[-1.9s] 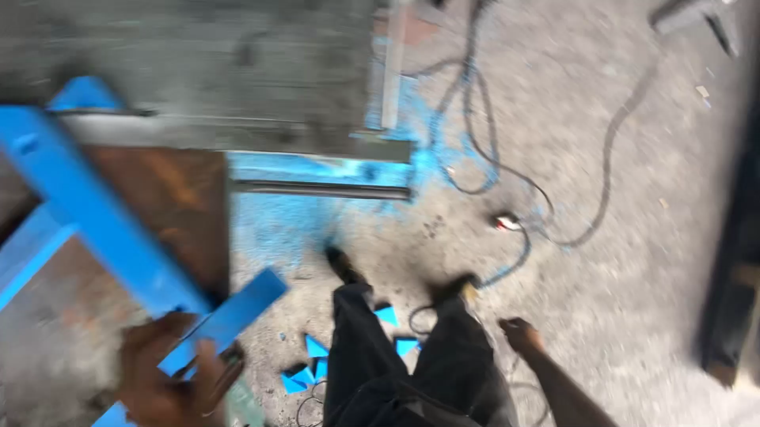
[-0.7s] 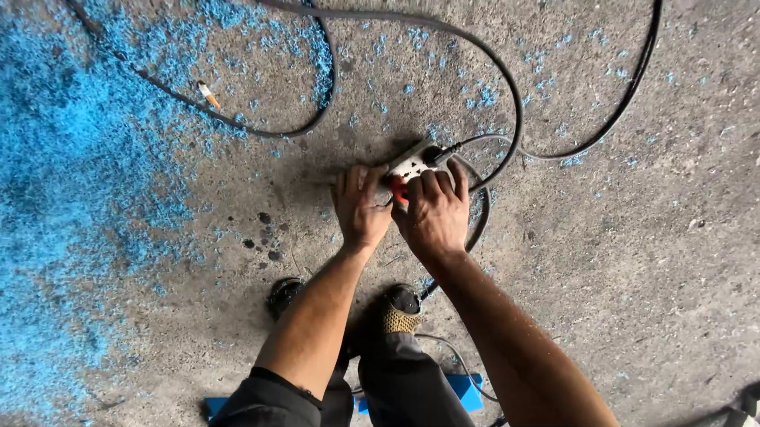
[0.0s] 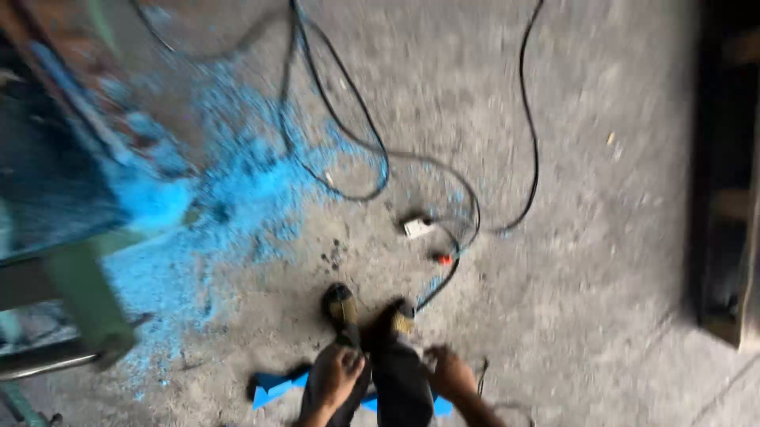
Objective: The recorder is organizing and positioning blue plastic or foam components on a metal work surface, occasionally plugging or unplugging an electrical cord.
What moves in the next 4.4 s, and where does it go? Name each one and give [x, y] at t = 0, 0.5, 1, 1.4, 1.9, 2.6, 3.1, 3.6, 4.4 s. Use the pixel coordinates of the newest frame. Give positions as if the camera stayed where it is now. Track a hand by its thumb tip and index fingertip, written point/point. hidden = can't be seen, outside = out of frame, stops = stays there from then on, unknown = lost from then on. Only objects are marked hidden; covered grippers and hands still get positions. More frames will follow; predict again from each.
left hand: [363, 358]/[354, 357] outside outside outside outside outside outside outside outside

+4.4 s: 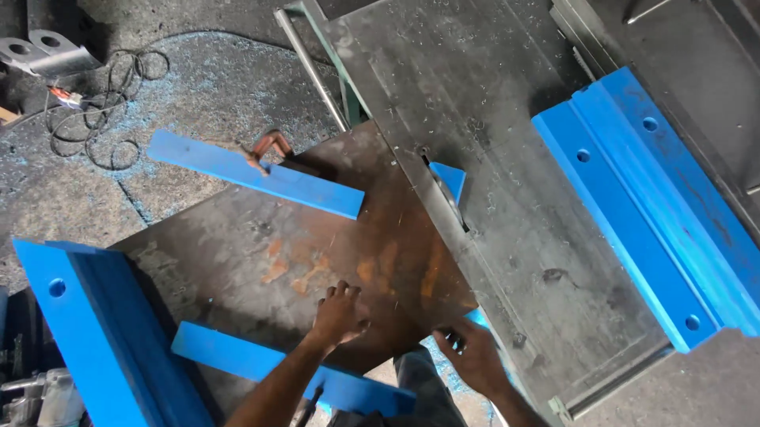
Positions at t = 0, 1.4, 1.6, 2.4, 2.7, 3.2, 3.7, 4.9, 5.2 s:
blue triangular offcut: [450, 181] [450, 181] [450, 181] [450, 175] [475, 189] [486, 326] outside hidden hidden
rusty metal sliding table with clamped guides: [285, 279] [285, 279] [285, 279] [285, 279] [285, 279] [285, 279] [285, 279] [250, 284] [253, 283]
left hand: [368, 326]/[359, 290] [395, 325]/[362, 269] [394, 324]/[362, 268] [394, 324]/[362, 269] [392, 325]/[359, 269] [421, 334]/[404, 314] outside [371, 321]/[378, 316] [366, 328]/[372, 327]
right hand: [435, 335]/[437, 330] [509, 163]/[511, 161] [496, 166]/[500, 165] [457, 160]/[432, 158] [493, 206]/[472, 175] [488, 344]/[487, 311] outside unknown

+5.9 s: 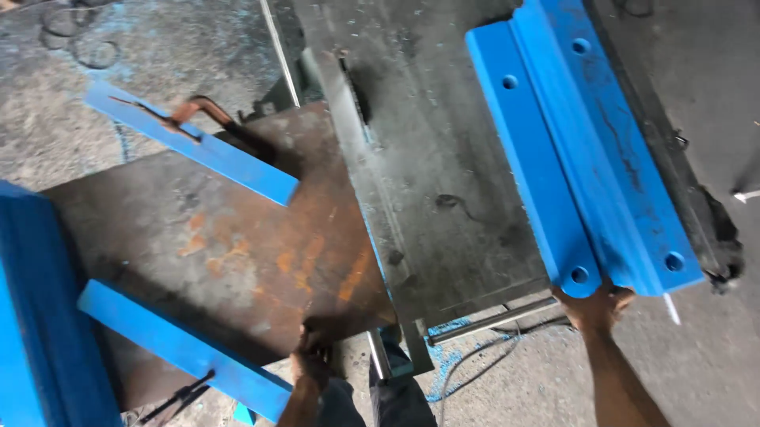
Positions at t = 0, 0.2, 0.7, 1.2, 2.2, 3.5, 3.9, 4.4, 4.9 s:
blue plastic bar with two holes: [537, 168] [524, 155] [431, 163] [355, 221] [304, 232] [295, 222] [291, 225] [294, 223] [288, 231]
rusty metal sliding table with clamped guides: [202, 255] [202, 257] [204, 267] [186, 255] stops
left hand: [300, 331]/[316, 336] [305, 332]/[322, 334] [314, 347]/[336, 345] [296, 363]/[276, 369] [238, 352]/[230, 319] [229, 354]/[220, 321] [224, 351]/[221, 327] [224, 342]/[220, 321] [174, 406]/[218, 358]
right hand: [554, 289]/[614, 269] [534, 282]/[600, 263] [394, 297]/[454, 294] [309, 365]/[344, 349] [252, 355]/[284, 352] [230, 354]/[261, 357] [229, 354]/[263, 360] [244, 347]/[275, 362] [267, 333]/[293, 353]

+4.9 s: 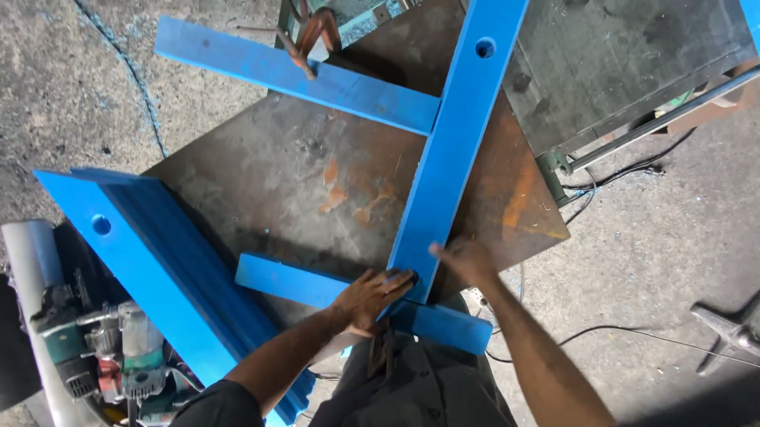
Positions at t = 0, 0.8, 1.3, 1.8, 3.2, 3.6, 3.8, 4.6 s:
blue plastic bar with two holes: [454, 148] [448, 135] [454, 138] [454, 143] [444, 137] [452, 138] [458, 133] [391, 200]
rusty metal sliding table with clamped guides: [338, 196] [338, 196] [338, 196] [338, 196] [325, 206] [330, 202] [288, 153] [288, 153]
left hand: [382, 325]/[410, 280] [378, 335]/[405, 276] [389, 300]/[406, 287] [387, 298]/[405, 288] [389, 300]/[404, 286] [396, 301]/[412, 282] [388, 321]/[411, 273] [502, 394]/[504, 380]
right hand: [433, 251]/[455, 263] [460, 119]/[469, 122] [445, 125]/[490, 113] [448, 126]/[493, 116] [441, 124]/[488, 112] [446, 123]/[492, 108] [453, 122]/[494, 107] [504, 375]/[500, 378]

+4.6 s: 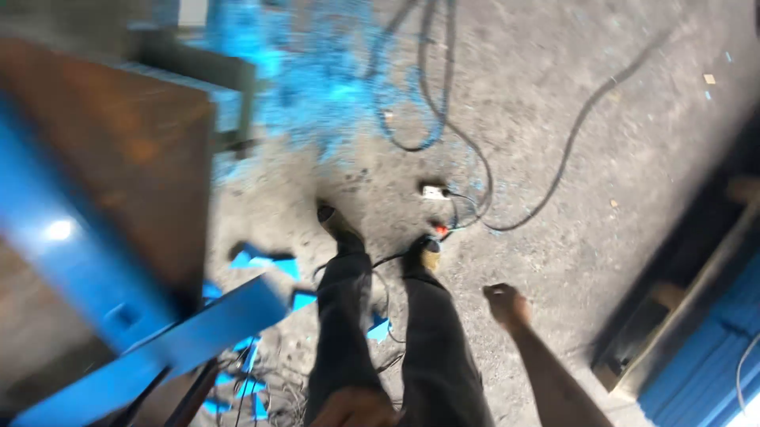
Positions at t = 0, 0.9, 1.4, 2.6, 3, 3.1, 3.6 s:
red electrical plug: [441, 230] [467, 184] [468, 174] [366, 227] stops
left hand: [403, 410]/[396, 388] [498, 210]/[492, 208] [487, 202]/[485, 205] [446, 228]/[443, 227] [412, 314]/[408, 304] [407, 336]/[401, 324] outside
right hand: [484, 287]/[489, 288] [469, 186]/[473, 179] [465, 171]/[475, 174] [441, 212]/[446, 211] [436, 307]/[439, 303] [440, 305]/[443, 301] [265, 397]/[274, 369]

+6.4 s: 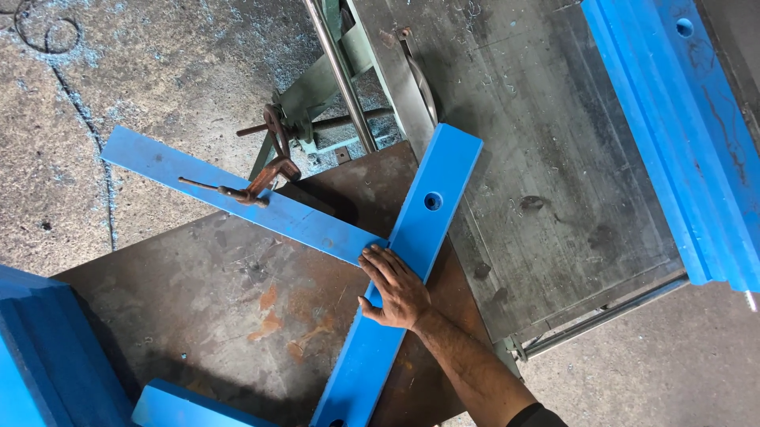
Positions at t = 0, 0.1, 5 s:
blue plastic bar with two holes: [392, 285] [391, 285] [367, 283]
rusty metal sliding table with clamped guides: [261, 320] [261, 320] [230, 290]
right hand: [360, 298]/[362, 258] [359, 298]/[362, 258] [344, 286]/[344, 249]

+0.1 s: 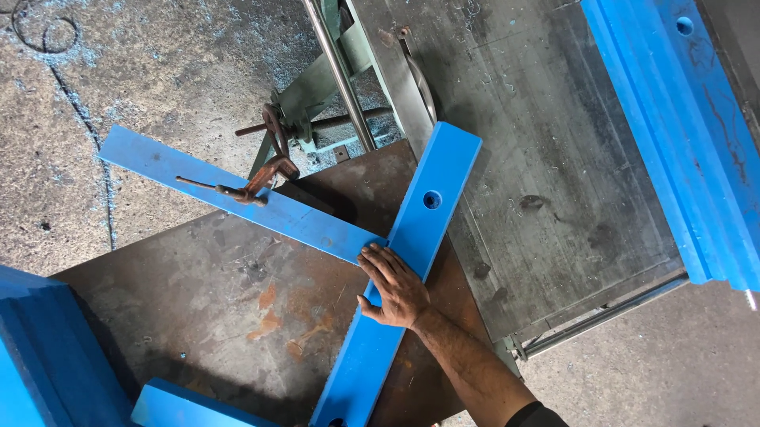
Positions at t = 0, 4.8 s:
blue plastic bar with two holes: [391, 285] [367, 283]
rusty metal sliding table with clamped guides: [261, 320] [230, 290]
right hand: [358, 298]/[361, 257] [343, 285]/[344, 249]

